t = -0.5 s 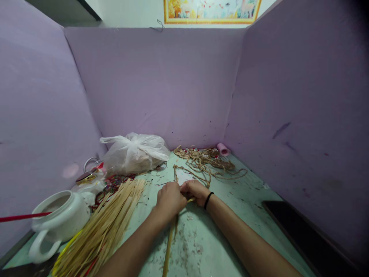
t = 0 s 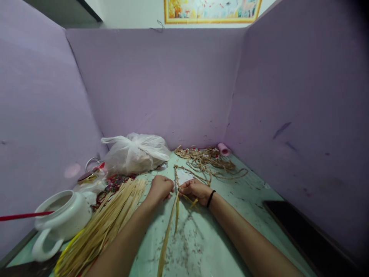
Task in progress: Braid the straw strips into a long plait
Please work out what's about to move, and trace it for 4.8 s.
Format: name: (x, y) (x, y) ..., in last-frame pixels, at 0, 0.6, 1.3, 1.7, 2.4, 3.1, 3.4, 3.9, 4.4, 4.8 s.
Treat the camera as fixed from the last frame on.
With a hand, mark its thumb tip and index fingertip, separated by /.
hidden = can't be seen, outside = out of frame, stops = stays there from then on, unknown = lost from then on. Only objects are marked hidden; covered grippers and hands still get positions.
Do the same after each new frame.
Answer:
left hand: (175, 187)/(177, 191) (179, 194)/(178, 196) (177, 192)/(174, 196) (178, 192)/(176, 193) (175, 198)/(175, 201) (175, 187)/(176, 192) (178, 197)/(180, 198) (178, 197)/(176, 196) stops
right hand: (181, 193)/(180, 193) (183, 194)/(181, 194) (179, 201)/(178, 202) (181, 190)/(179, 190) (181, 195)/(181, 194) (181, 194)/(181, 194) (180, 194)/(181, 193) (183, 197)/(183, 198) (181, 190)/(182, 193) (180, 197)/(180, 198)

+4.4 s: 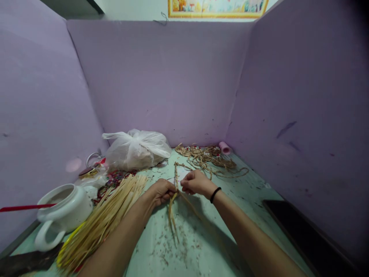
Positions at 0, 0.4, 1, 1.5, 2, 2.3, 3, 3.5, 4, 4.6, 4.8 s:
right hand: (181, 187)/(182, 190) (180, 194)/(180, 195) (181, 194)/(181, 193) (180, 194)/(180, 194) (185, 195)/(185, 197) (183, 199)/(181, 203) (180, 194)/(184, 196) (178, 195)/(181, 196) (182, 197)/(183, 196) (180, 200)/(180, 198) (183, 198)/(181, 199)

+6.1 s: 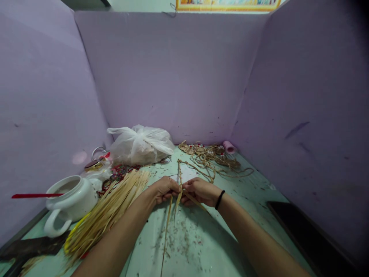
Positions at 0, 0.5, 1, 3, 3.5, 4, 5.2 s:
flat straw strip: hidden hidden hidden (128, 200) (125, 189) (174, 161) (215, 210)
right hand: (184, 191)/(183, 191) (182, 194)/(184, 196) (183, 195)/(184, 195) (138, 175)/(142, 178) (136, 157)/(137, 159) (173, 134)/(176, 134) (193, 192)/(190, 195)

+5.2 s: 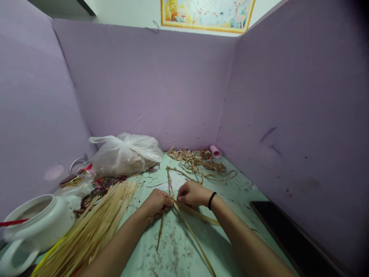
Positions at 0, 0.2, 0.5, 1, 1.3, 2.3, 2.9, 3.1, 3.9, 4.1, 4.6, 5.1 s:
flat straw strip: (203, 217) (203, 216) (201, 215) (198, 243) (189, 241) (161, 247) (160, 249) (159, 250) (160, 260) (159, 263) (158, 261) (152, 262)
left hand: (174, 203)/(170, 205) (175, 203)/(171, 205) (174, 203)/(170, 205) (174, 204)/(171, 206) (172, 204)/(169, 206) (172, 204)/(169, 206) (168, 208)/(167, 210) (168, 209)/(168, 211) (174, 208)/(177, 211) (173, 206)/(177, 209) stops
right hand: (182, 201)/(178, 204) (180, 200)/(179, 203) (180, 201)/(178, 203) (178, 204)/(178, 206) (177, 204)/(175, 209) (171, 203)/(177, 203) (173, 206)/(176, 208) stops

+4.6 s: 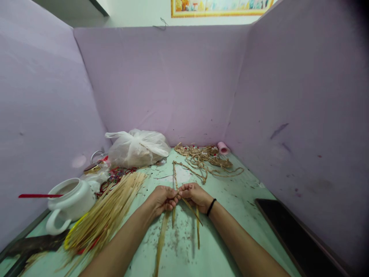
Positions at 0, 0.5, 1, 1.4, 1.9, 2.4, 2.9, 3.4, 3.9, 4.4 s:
flat straw strip: (161, 239) (156, 238) (154, 242) (154, 244) (154, 244) (148, 246) hidden hidden hidden hidden
left hand: (178, 193)/(179, 196) (178, 195)/(177, 198) (176, 198)/(176, 200) (173, 198)/(173, 201) (174, 198)/(172, 199) (169, 203)/(170, 205) (176, 210)/(176, 205) (173, 199)/(174, 202) (174, 199)/(171, 199) (173, 201)/(171, 200)
right hand: (178, 195)/(178, 195) (178, 195)/(179, 196) (181, 197)/(181, 199) (177, 205)/(174, 208) (177, 194)/(177, 199) (176, 198)/(177, 202) (176, 199)/(177, 200) (175, 198)/(174, 200) (179, 198)/(180, 202) (193, 183)/(194, 186)

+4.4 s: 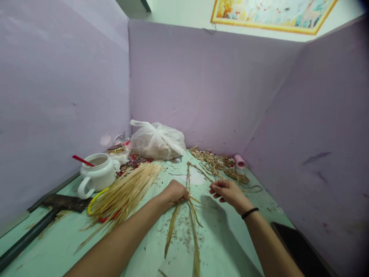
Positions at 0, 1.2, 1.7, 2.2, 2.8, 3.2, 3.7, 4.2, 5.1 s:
flat straw strip: hidden (151, 190) (226, 222) (218, 215) (216, 218) (214, 215) (213, 225) (175, 232) (173, 231)
right hand: (210, 187)/(211, 189) (159, 165)/(162, 168) (215, 193)/(216, 195) (203, 195)/(195, 193) (198, 198)/(194, 200) (193, 197)/(195, 197) (191, 197)/(193, 197) (189, 194)/(190, 193) (189, 197)/(190, 199)

